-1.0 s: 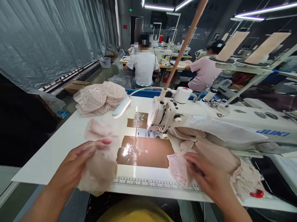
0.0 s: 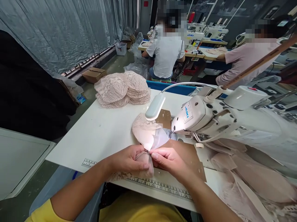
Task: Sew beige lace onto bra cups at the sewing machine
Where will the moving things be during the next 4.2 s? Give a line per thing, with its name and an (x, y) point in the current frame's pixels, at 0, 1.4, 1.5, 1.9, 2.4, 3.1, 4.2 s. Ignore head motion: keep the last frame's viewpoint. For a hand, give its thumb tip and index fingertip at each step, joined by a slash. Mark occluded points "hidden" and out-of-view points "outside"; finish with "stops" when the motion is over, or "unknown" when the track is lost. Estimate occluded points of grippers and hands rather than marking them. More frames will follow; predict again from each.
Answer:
beige bra cup with lace: (146, 131) (110, 122) stops
beige bra cup with lace: (139, 168) (184, 162) (187, 162) (174, 187) (163, 219) (164, 185) (162, 186)
left hand: (151, 167)/(156, 160) (126, 143)/(127, 129) (143, 172)/(149, 146) (135, 170)/(141, 166) (166, 213)/(169, 171) (164, 172)/(157, 183) (152, 199)/(155, 163)

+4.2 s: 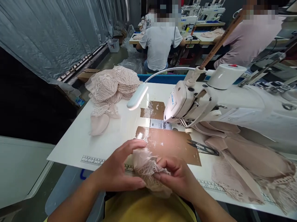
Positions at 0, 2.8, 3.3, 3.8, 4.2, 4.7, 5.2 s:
beige bra cup with lace: (151, 171) hidden hidden (143, 171) (180, 194) (155, 142) (156, 131)
left hand: (140, 184)/(144, 151) (81, 77)/(86, 78) (101, 69)/(97, 67) (133, 133)/(137, 120) (168, 162)/(162, 164) (136, 130)/(133, 135) unknown

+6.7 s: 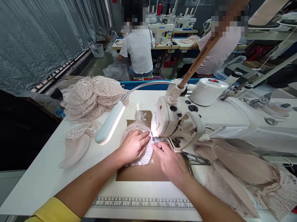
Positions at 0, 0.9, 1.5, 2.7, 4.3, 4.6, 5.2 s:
beige bra cup with lace: (77, 146) (70, 145) (147, 217) outside (189, 205) (168, 206) (153, 211)
beige bra cup with lace: (138, 145) (77, 150) stops
left hand: (147, 145)/(151, 138) (57, 167)/(65, 159) (130, 180)/(132, 167) outside/(136, 198) unknown
right hand: (163, 153)/(152, 144) (160, 153)/(153, 146) (164, 220)/(147, 181) outside/(125, 210) outside/(180, 184) outside/(166, 206) (163, 193)/(165, 200)

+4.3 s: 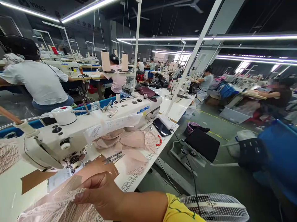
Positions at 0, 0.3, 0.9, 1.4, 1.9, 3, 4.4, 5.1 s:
beige bra cup with lace: (58, 207) outside outside outside outside outside outside (38, 201)
right hand: (71, 209)/(75, 194) outside outside (56, 218)/outside (56, 212)/(69, 215) outside (54, 206)/(64, 208) (76, 180)/(70, 185)

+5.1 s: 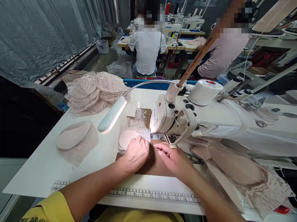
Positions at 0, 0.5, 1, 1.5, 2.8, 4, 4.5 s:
beige bra cup with lace: (134, 139) (135, 145) (136, 140) (136, 136) (139, 166) (131, 149) (130, 149)
right hand: (160, 151)/(152, 148) (158, 151)/(149, 144) (161, 149)/(151, 142) (162, 149)/(150, 141) (157, 150)/(151, 144) (162, 157)/(155, 158) (162, 164)/(151, 158)

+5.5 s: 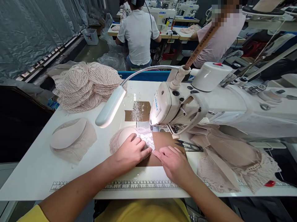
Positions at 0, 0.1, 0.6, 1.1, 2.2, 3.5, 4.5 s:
beige bra cup with lace: (131, 142) (131, 142) (130, 143) (132, 137) (132, 127) (138, 146) (137, 131)
left hand: (144, 150)/(151, 148) (144, 150)/(151, 148) (142, 151)/(152, 143) (142, 145)/(151, 137) (144, 132)/(152, 129) (146, 144)/(152, 134) (145, 138)/(152, 133)
right hand: (165, 157)/(154, 153) (165, 155)/(155, 151) (165, 154)/(154, 150) (162, 149)/(153, 145) (160, 139)/(150, 132) stops

